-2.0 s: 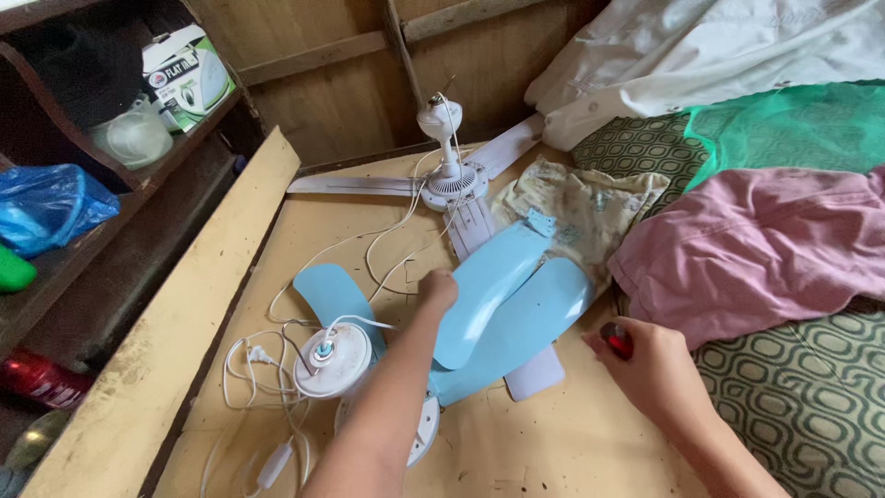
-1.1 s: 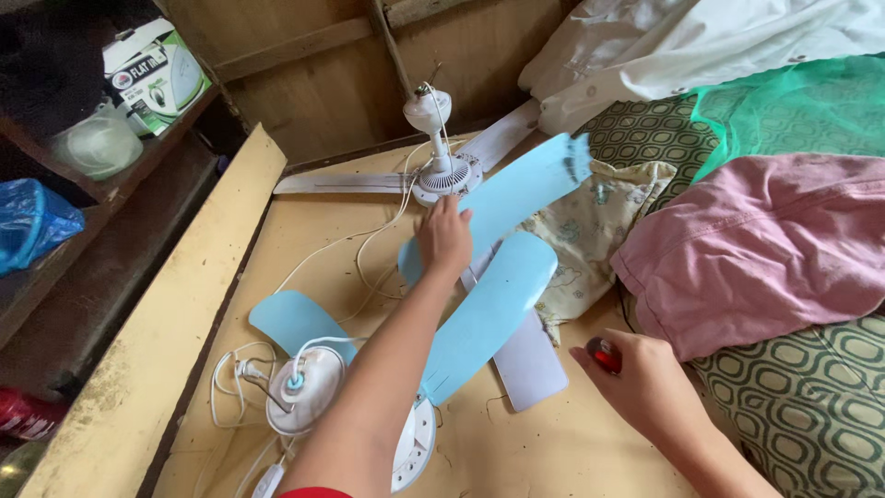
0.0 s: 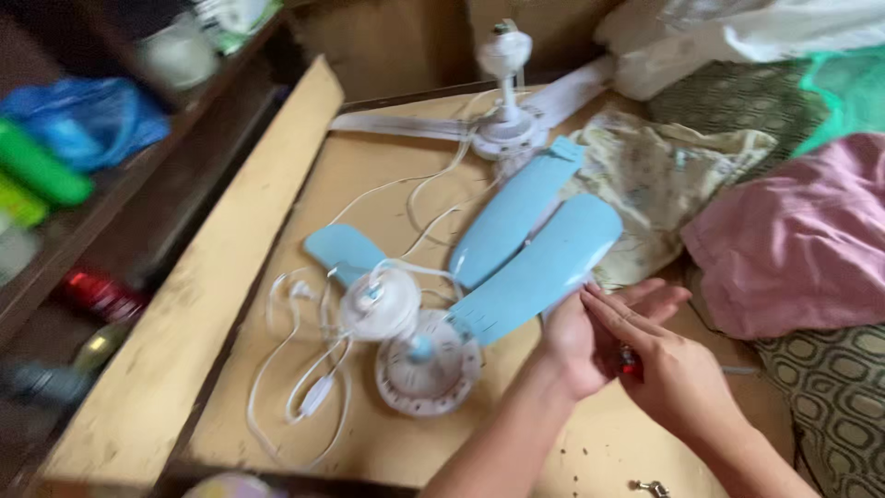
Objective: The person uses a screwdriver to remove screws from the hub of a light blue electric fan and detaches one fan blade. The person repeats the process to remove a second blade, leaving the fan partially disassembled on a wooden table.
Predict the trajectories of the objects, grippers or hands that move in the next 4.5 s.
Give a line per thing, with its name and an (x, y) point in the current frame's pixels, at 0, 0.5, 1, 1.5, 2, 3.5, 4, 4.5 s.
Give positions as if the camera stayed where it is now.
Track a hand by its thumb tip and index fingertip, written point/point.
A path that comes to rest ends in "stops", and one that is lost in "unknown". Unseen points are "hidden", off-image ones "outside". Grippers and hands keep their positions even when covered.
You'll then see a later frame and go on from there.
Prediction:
red-handled screwdriver: (636, 364) (588, 376) (492, 415) (506, 392) (562, 348) (540, 338) (540, 359) (462, 361)
left hand: (581, 286)/(643, 294) (489, 379)/(498, 359) (462, 363)/(466, 356) (460, 337)/(429, 336) (418, 302)/(423, 307) (444, 316)/(447, 318) (429, 392)/(407, 347) (415, 379)/(430, 370)
right hand: (623, 362)/(583, 288) (570, 374)/(556, 363) (466, 411)/(488, 413) (474, 395)/(503, 392) (542, 337)/(538, 320) (515, 318)/(520, 314) (522, 360)/(540, 333) (442, 367)/(461, 335)

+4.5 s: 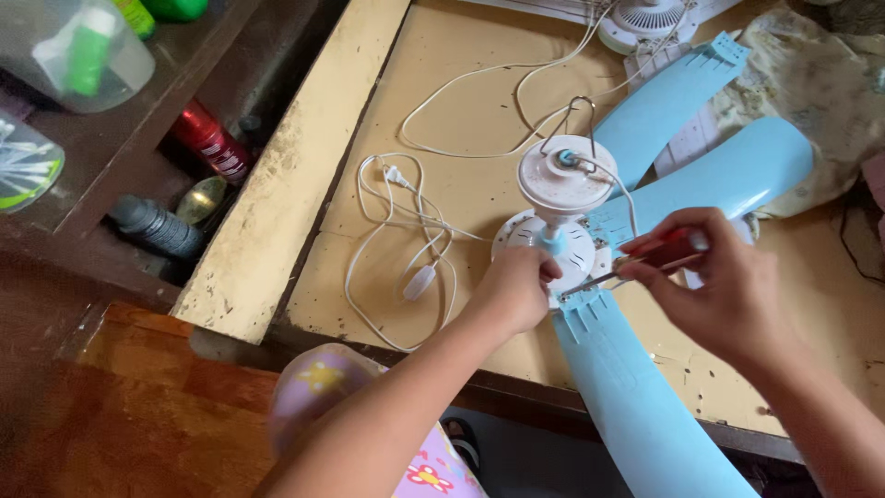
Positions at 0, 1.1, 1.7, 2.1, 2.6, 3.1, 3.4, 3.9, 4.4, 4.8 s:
white fan with light blue blades: (556, 246) (554, 236) (551, 237) (549, 236) (547, 243) (555, 239) (554, 249) (533, 259) stops
red-handled screwdriver: (657, 256) (635, 246) (614, 232) (610, 238) (609, 245) (634, 249) (596, 262) (597, 260) (602, 272) (585, 267)
left hand: (540, 281)/(555, 275) (614, 280)/(611, 259) (613, 290)/(607, 230) (609, 264)/(626, 229) (601, 275)/(613, 240) (589, 237)/(552, 187) (586, 222)/(568, 180) (568, 222)/(566, 205) (569, 221)/(570, 223) (560, 225)/(567, 220)
right hand: (627, 261)/(661, 228) (607, 257)/(638, 219) (585, 250)/(604, 228) (597, 255)/(604, 221) (592, 275)/(594, 243) (681, 186)/(650, 218) (578, 239)/(565, 243) (571, 233)/(589, 234) (643, 193)/(637, 234) (586, 210)/(615, 266)

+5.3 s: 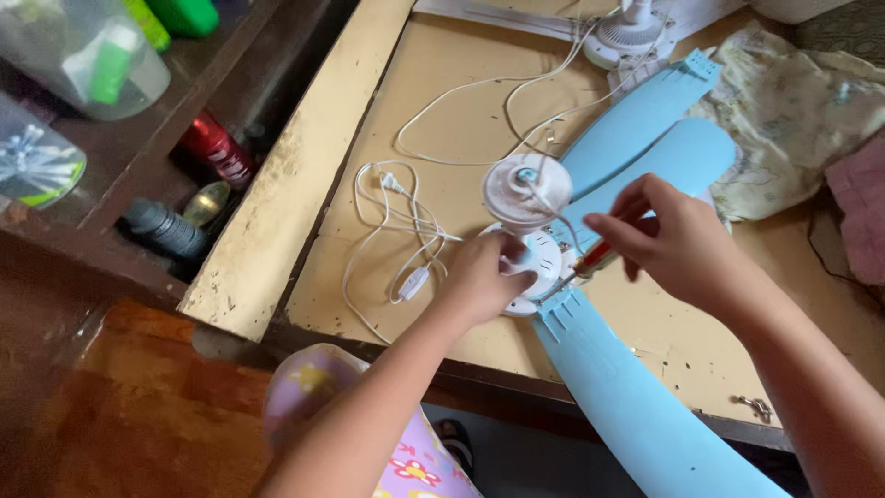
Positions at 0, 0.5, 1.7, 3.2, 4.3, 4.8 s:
white fan with light blue blades: (526, 256) (520, 243) stops
red-handled screwdriver: (600, 253) (588, 229) (566, 238) (590, 240) (581, 232) (585, 234)
left hand: (530, 280)/(517, 253) (585, 246)/(578, 194) (562, 264)/(555, 193) (575, 270)/(572, 238) (574, 269)/(569, 245) (589, 272)/(575, 232)
right hand: (595, 225)/(622, 228) (598, 235)/(570, 205) (550, 270)/(548, 220) (568, 253)/(572, 210) (571, 241)/(576, 208) (567, 245)/(579, 208)

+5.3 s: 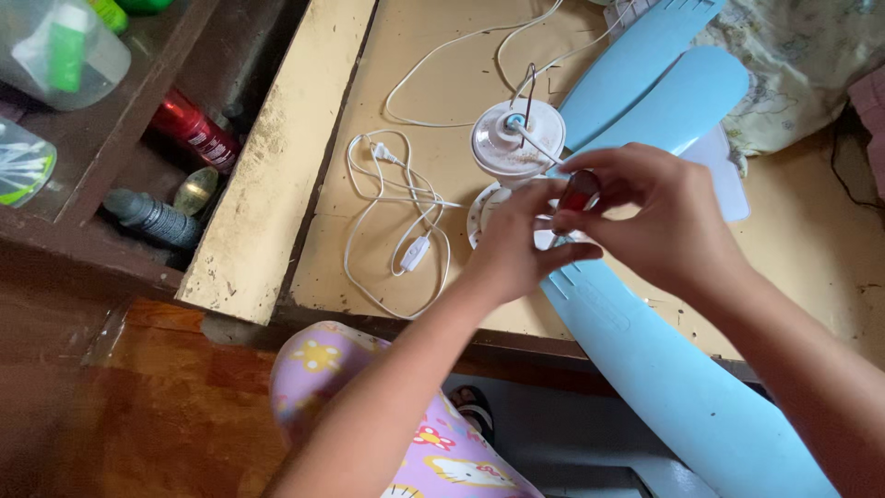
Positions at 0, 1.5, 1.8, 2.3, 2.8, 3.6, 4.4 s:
red-handled screwdriver: (574, 201) (569, 195) (574, 204) (577, 197) (580, 201) (840, 145) (690, 285)
left hand: (586, 254)/(572, 200) (566, 231)/(572, 199) (586, 261)/(581, 200) (566, 259)/(570, 208) (579, 250)/(581, 219) (544, 270)/(548, 261) (543, 260)/(542, 254)
right hand: (563, 220)/(565, 168) (566, 215)/(553, 171) (553, 222)/(556, 170) (570, 214)/(568, 160) (566, 223)/(562, 171) (820, 154)/(829, 107) (656, 301)/(629, 271)

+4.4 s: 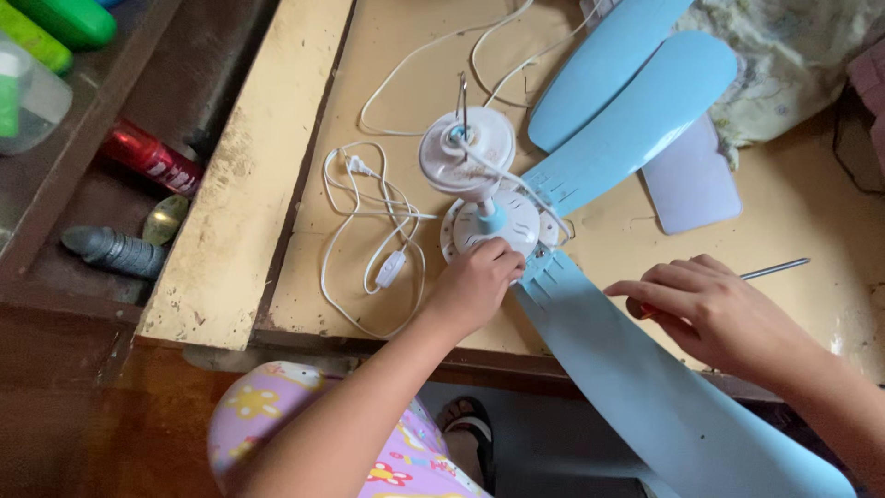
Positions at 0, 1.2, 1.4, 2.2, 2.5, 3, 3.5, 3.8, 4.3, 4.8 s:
red-handled screwdriver: (671, 299) (654, 311) (655, 313) (668, 307) (679, 307) (737, 274) (843, 262) (830, 262) (873, 225) (744, 208)
small metal screw: (517, 274) (523, 270) (522, 271) (518, 275) (531, 263) (559, 252) (778, 372) hidden hidden hidden
left hand: (521, 276)/(519, 269) (521, 277)/(518, 272) (526, 274)/(513, 266) (518, 282)/(518, 267) (511, 278)/(512, 269) (560, 241)/(557, 248) (771, 373)/(781, 351) (777, 387)/(792, 365) (646, 311)/(628, 322) (496, 264)/(495, 251)
right hand: (636, 318)/(606, 286) (631, 337)/(592, 302) (634, 334)/(593, 301) (638, 325)/(605, 296) (656, 324)/(615, 292) (702, 284)/(668, 254) (805, 273)/(778, 247) (802, 272)/(772, 250) (811, 226)/(819, 190) (758, 181)/(749, 179)

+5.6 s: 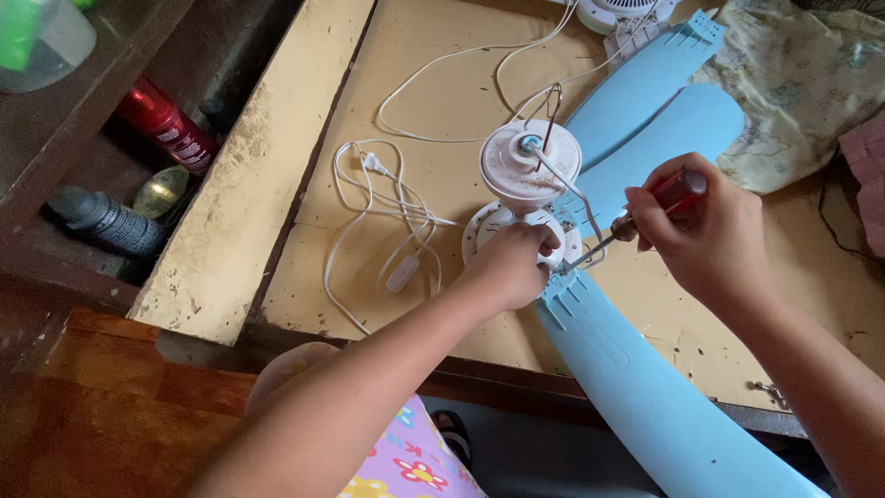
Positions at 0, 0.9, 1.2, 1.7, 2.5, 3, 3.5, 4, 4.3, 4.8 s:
white fan with light blue blades: (523, 228) (522, 228) (519, 227) (520, 230) (518, 235) (522, 237) (515, 230) (514, 250) (503, 242) (498, 243)
red-handled screwdriver: (653, 210) (623, 189) (611, 191) (598, 200) (601, 200) (593, 222) (583, 216) (589, 221) (653, 193) (643, 202)
left hand: (541, 269)/(550, 249) (580, 248)/(591, 233) (578, 251)/(585, 247) (584, 263)/(580, 244) (576, 253)/(580, 241) (542, 270)/(565, 236) (555, 278)/(561, 229) (547, 218)/(533, 193) (524, 184)/(523, 171) (534, 192)/(536, 187)
right hand: (630, 195)/(646, 196) (595, 194)/(632, 182) (582, 204)/(616, 190) (591, 191)/(606, 164) (592, 174)/(592, 147) (602, 145)/(610, 198) (592, 142)/(595, 192) (610, 126)/(596, 175) (680, 93)/(681, 157) (589, 213)/(598, 209)

